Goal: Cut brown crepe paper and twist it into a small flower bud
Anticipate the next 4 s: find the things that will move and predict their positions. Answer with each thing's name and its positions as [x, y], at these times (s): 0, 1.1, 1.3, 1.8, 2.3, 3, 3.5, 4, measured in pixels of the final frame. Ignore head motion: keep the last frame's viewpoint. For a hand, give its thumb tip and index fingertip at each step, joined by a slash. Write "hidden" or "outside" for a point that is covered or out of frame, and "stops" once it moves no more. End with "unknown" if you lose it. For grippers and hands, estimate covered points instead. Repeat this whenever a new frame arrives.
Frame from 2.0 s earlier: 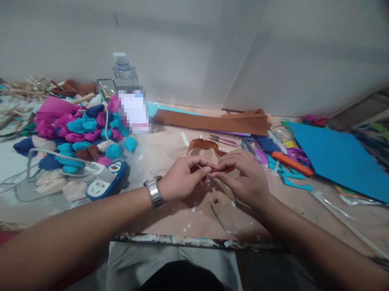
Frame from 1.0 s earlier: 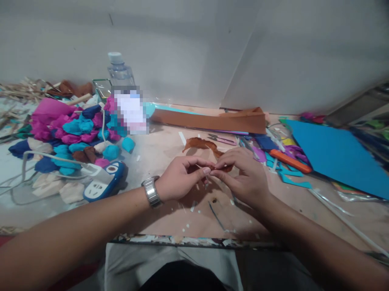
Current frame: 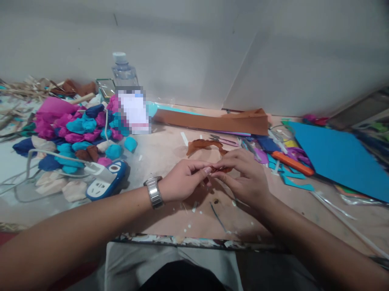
brown crepe paper strip: [211, 145] [210, 148] [211, 146] [211, 146] [211, 146] [211, 148] [215, 146] [223, 146]
left hand: [216, 167]/[219, 179] [219, 172]/[217, 172] [218, 169]/[217, 172] [216, 170]/[220, 174] [218, 174]/[223, 181] [218, 170]/[217, 183] [218, 176]/[216, 185] [220, 174]/[218, 179]

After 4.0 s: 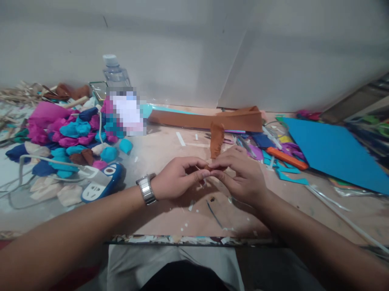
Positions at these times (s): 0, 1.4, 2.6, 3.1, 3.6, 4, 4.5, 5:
brown crepe paper strip: [216, 144] [219, 153] [223, 147] [223, 147] [223, 150] [212, 166] stops
left hand: [213, 172]/[212, 177] [211, 169]/[213, 169] [210, 169]/[217, 165] [211, 168]/[220, 169] [211, 172]/[220, 171] [210, 173]/[217, 154] [210, 179]/[211, 144] [211, 180]/[215, 145]

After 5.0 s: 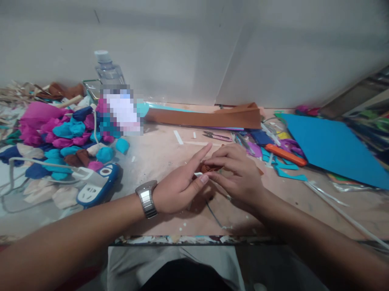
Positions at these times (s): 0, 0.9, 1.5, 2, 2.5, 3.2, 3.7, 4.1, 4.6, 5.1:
brown crepe paper strip: [208, 168] [211, 168] [209, 169] [205, 165] [205, 166] [206, 168] [208, 168] [205, 164] [204, 164] [203, 162]
left hand: [209, 179]/[212, 143] [211, 173]/[210, 166] [209, 174]/[213, 170] [204, 164]/[210, 164] [203, 165]/[214, 162] [207, 164]/[206, 164] [210, 169]/[210, 166] [205, 163]/[205, 163] [209, 170]/[210, 163] [204, 163]/[208, 161]
right hand: [204, 172]/[203, 164] [206, 172]/[212, 167] [204, 177]/[216, 173] [208, 168]/[212, 167] [205, 170]/[211, 167] [204, 173]/[206, 165] [204, 174]/[213, 168] [206, 168]/[211, 166] [206, 169]/[210, 168] [208, 166]/[208, 164]

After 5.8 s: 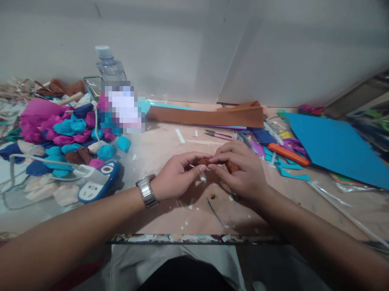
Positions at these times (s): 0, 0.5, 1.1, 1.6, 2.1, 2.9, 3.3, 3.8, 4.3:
brown crepe paper strip: [204, 162] [205, 161] [205, 162] [206, 160] [207, 162] [210, 167] [210, 167] [211, 168] [228, 170]
left hand: [210, 167]/[215, 158] [210, 166]/[215, 159] [208, 164]/[205, 161] [208, 163]/[207, 157] [209, 165]/[210, 156] [201, 168]/[212, 164] [204, 171]/[214, 162] [202, 171]/[214, 165] [207, 173]/[212, 169]
right hand: [210, 165]/[210, 163] [208, 165]/[210, 163] [208, 167]/[211, 164] [209, 166]/[212, 165] [211, 166]/[213, 166] [209, 170]/[214, 171] [210, 171]/[214, 172] stops

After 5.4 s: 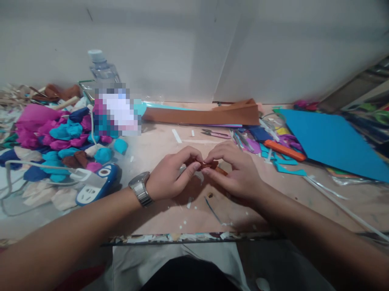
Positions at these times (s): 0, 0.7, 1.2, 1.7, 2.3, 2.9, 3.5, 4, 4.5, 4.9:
brown crepe paper strip: [210, 165] [211, 165] [212, 164] [221, 190] [225, 197] [240, 206] [200, 169] [201, 166] [204, 167] [212, 169]
left hand: [200, 167]/[202, 163] [202, 164]/[204, 160] [203, 165]/[205, 160] [199, 156]/[197, 155] [201, 158]/[203, 157] [198, 159]/[202, 157] [198, 166]/[199, 162] [197, 160]/[199, 161] [200, 162]/[201, 164] [202, 166]/[201, 165]
right hand: [204, 169]/[206, 165] [205, 166]/[206, 166] [205, 167]/[206, 165] [203, 166]/[202, 155] [206, 164]/[204, 161] [207, 164]/[201, 162] [206, 169]/[199, 168] [205, 166]/[202, 165] [206, 166]/[204, 167] [205, 167]/[204, 167]

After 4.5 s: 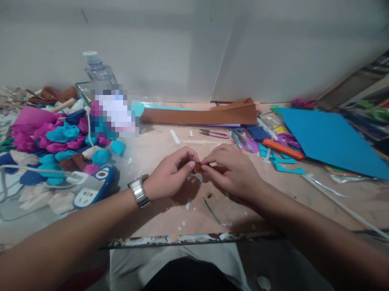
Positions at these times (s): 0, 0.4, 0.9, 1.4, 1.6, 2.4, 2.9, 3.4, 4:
brown crepe paper strip: [202, 168] [210, 169] [208, 168] [209, 168] [208, 167] [206, 167] [208, 170] [207, 165] [204, 163]
left hand: [198, 163]/[199, 165] [199, 167]/[199, 165] [198, 168]/[205, 159] [199, 173]/[206, 158] [198, 170]/[206, 157] [201, 171]/[212, 156] [202, 177]/[213, 150] [202, 168]/[200, 159] [200, 162]/[201, 161]
right hand: [204, 167]/[202, 167] [203, 168]/[202, 168] [202, 167]/[201, 169] [202, 168]/[202, 168] [202, 168]/[201, 167] [201, 170]/[201, 170] [199, 173]/[199, 169] [202, 168]/[204, 163] [202, 167]/[203, 162]

